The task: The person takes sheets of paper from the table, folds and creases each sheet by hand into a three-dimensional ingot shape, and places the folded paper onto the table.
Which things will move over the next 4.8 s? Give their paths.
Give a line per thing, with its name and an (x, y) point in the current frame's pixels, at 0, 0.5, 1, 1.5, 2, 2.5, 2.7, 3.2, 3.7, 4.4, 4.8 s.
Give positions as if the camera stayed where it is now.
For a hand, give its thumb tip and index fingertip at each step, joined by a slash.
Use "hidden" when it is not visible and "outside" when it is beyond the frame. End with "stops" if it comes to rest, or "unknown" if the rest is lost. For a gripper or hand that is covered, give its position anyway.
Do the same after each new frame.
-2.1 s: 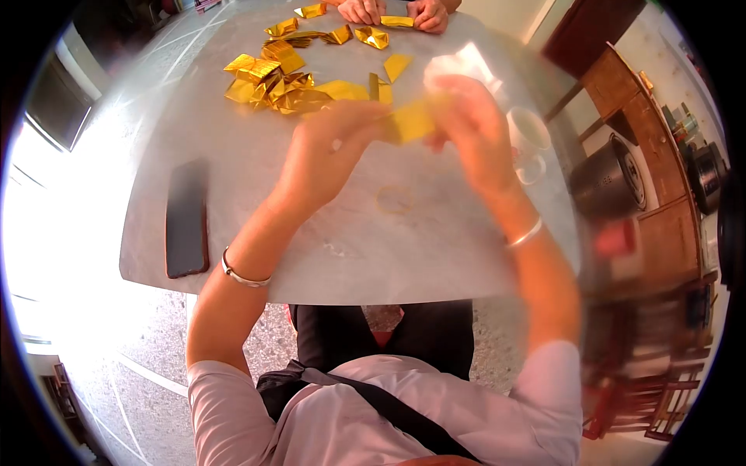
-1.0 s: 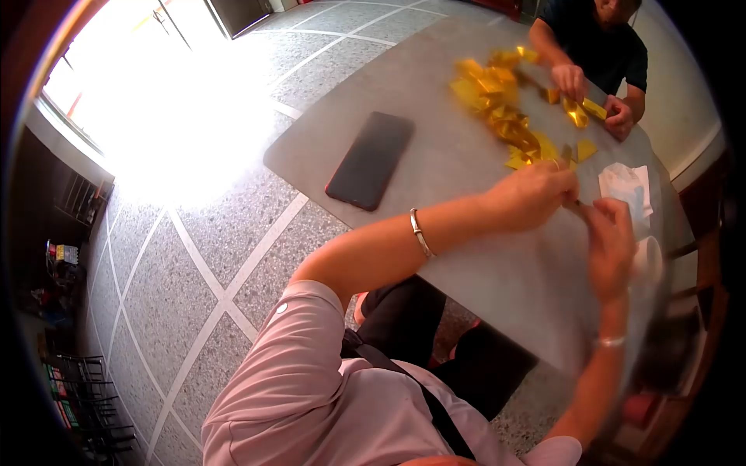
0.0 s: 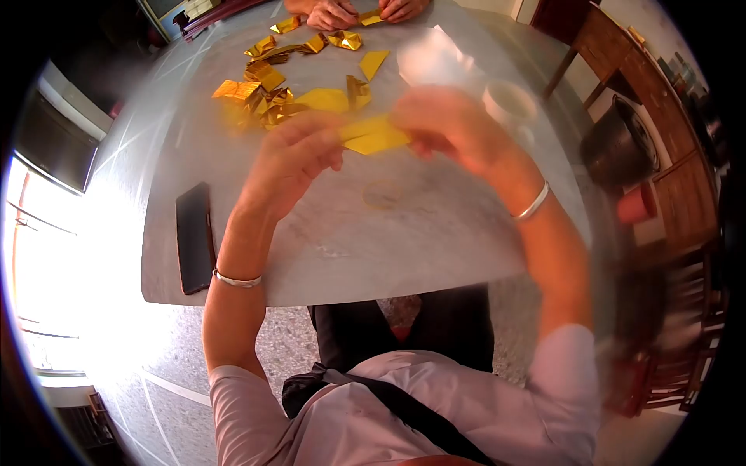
gold paper ingot: (374, 135) (371, 127) (357, 112) (357, 136) (359, 120) (359, 183) (355, 171) (350, 214) (335, 127) (287, 60) (340, 124)
left hand: (329, 129)/(341, 123) (316, 126)/(335, 122) (291, 113)/(317, 113) (310, 106)/(335, 111) (292, 119)/(310, 110) (266, 180)/(294, 179) (267, 168)/(295, 166) (247, 194)/(284, 186) (256, 102)/(271, 92) (248, 102)/(251, 90) (284, 114)/(297, 100)
right hand: (399, 112)/(394, 121) (415, 100)/(404, 110) (421, 92)/(410, 106) (405, 109)/(391, 120) (425, 92)/(410, 103) (462, 151)/(433, 141) (448, 139)/(426, 140) (450, 199)/(430, 184) (390, 154)/(380, 147) (328, 67)/(328, 65) (399, 114)/(396, 120)

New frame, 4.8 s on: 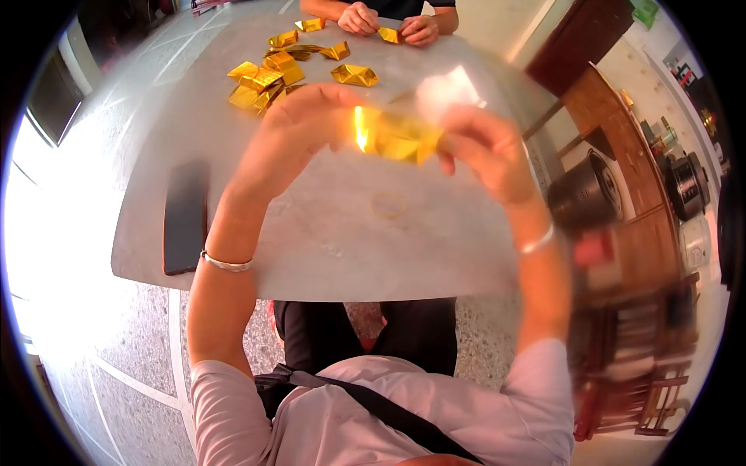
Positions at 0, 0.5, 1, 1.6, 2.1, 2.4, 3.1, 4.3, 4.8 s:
gold paper ingot: (394, 135) (410, 172) (432, 211) (404, 188) (407, 170) (418, 183) (438, 223) (342, 38) (342, 38)
left hand: (343, 112)/(355, 102) (356, 143)/(366, 146) (381, 165)/(381, 166) (408, 196)/(426, 163) (378, 136)/(387, 135) (378, 138)/(394, 138) (388, 167)/(391, 182) (360, 146)/(362, 137) (363, 148)/(366, 140)
right hand: (447, 140)/(441, 144) (471, 160)/(456, 160) (499, 193)/(483, 187) (422, 189)/(423, 175) (458, 167)/(450, 156) (493, 163)/(481, 164) (509, 188)/(495, 184) (388, 57)/(392, 52) (396, 69)/(394, 70)

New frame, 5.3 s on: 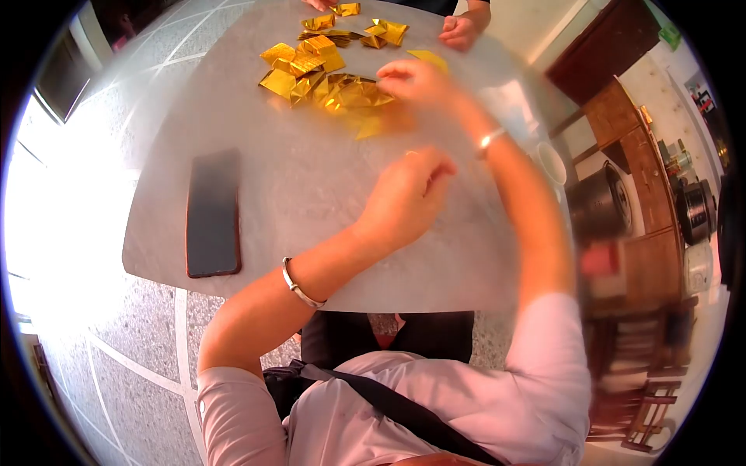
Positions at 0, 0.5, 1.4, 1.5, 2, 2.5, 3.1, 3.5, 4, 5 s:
gold paper ingot: (364, 91) (383, 56) (393, 43) (393, 43) hidden hidden hidden hidden hidden hidden
bunch of gold paper ingots: (335, 93) (335, 93) (335, 93) (335, 93) (320, 89) (278, 101) (218, 79) (226, 55) (247, 42) (247, 42)
folded gold paper sheet: hidden (378, 84) (368, 73) (364, 74) hidden hidden hidden (264, 78) (259, 79) (378, 104)
left hand: (440, 178)/(445, 171) (441, 184)/(446, 177) (438, 182)/(443, 174) (438, 182)/(441, 174) (440, 183)/(443, 176) (441, 211)/(447, 196) (443, 241)/(448, 227) (459, 227)/(466, 199) (441, 229)/(447, 215) (442, 204)/(437, 197)
right hand: (387, 88)/(385, 79) (406, 56)/(405, 57) (388, 72)/(384, 64) (384, 73)/(382, 65) (328, 95)/(336, 56) (294, 135)/(288, 93) (220, 101)/(217, 80) (240, 43)/(249, 40) (260, 79)/(252, 72) (381, 111)/(377, 93)

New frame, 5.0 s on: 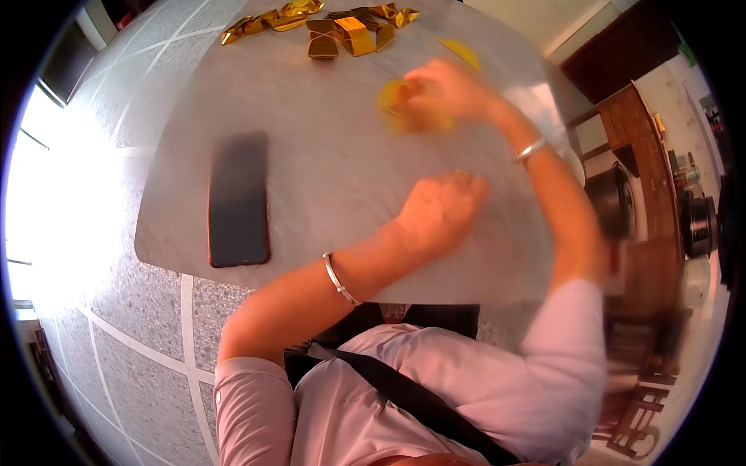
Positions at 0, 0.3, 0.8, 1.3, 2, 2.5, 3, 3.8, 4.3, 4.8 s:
folded gold paper sheet: (408, 91) (408, 113) (416, 110) (424, 107) (431, 134) (442, 142) (443, 143) (449, 129) stops
left hand: (473, 202)/(470, 194) (471, 186)/(469, 179) (461, 165)/(458, 159) (407, 111)/(400, 100) (443, 131)/(440, 138) (460, 150)/(457, 143) (460, 149)/(461, 142) (460, 152)/(462, 133) (454, 143)/(468, 130) (450, 150)/(465, 135)
right hand: (416, 101)/(411, 82) (438, 130)/(435, 117) (442, 141)/(444, 138) (455, 141)/(459, 134) (483, 165)/(487, 158) (481, 163)/(476, 157) (481, 162)/(477, 157) (491, 163)/(489, 155) (491, 165)/(496, 155) (480, 163)/(492, 148)

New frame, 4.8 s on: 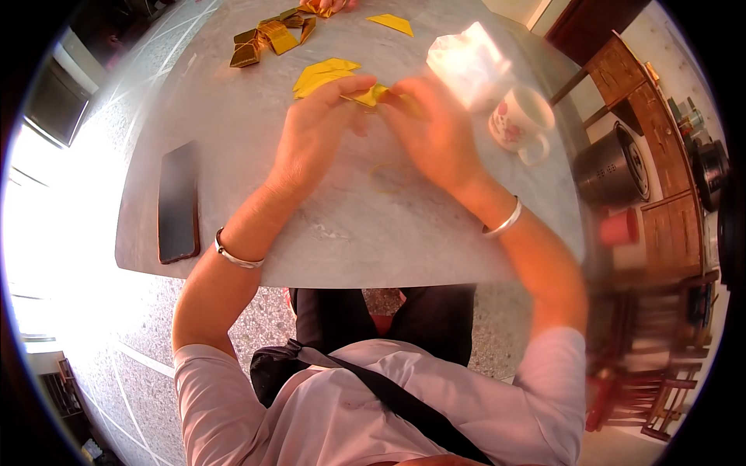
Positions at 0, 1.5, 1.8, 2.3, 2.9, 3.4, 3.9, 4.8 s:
folded gold paper sheet: (371, 97) (372, 85) (375, 86) (379, 86) (379, 87) (376, 89) (382, 86) (377, 74)
left hand: (348, 105)/(368, 88) (352, 100)/(356, 81) (345, 102)/(343, 96) (339, 98)/(333, 106) (341, 98)/(335, 111) (340, 101)/(333, 113) (346, 104)/(338, 112) (318, 80)/(334, 86)
right hand: (388, 111)/(399, 92) (414, 95)/(415, 82) (414, 92)/(417, 83) (416, 93)/(430, 106) (411, 96)/(425, 108) (406, 101)/(421, 115) (411, 96)/(428, 110) (449, 70)/(424, 59)

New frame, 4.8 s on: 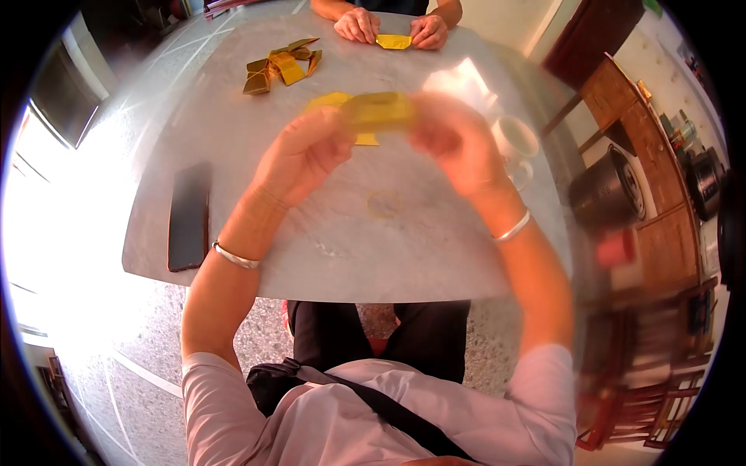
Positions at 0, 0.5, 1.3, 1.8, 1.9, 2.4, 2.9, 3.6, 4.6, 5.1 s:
folded gold paper sheet: (379, 113) (381, 127) (380, 92) (334, 47) stops
folded gold paper sheet: hidden hidden (346, 131) (346, 131) (342, 130) (352, 124) (356, 116) (362, 116) (362, 120) (370, 126)
left hand: (328, 115)/(342, 121) (325, 130)/(342, 127) (305, 97)/(317, 98) (276, 108)/(282, 100) (276, 108)/(282, 99) (328, 122)/(326, 117) (336, 128)/(336, 108) (336, 118)/(338, 122) (345, 116)/(344, 115) (340, 113)/(348, 111)
right hand: (439, 109)/(419, 99) (433, 115)/(422, 116) (453, 96)/(443, 107) (366, 131)/(375, 118) (366, 142)/(376, 130) (382, 131)/(388, 131) (395, 122)/(399, 126) (380, 131)/(379, 99) (387, 123)/(382, 122) (393, 116)/(386, 126)

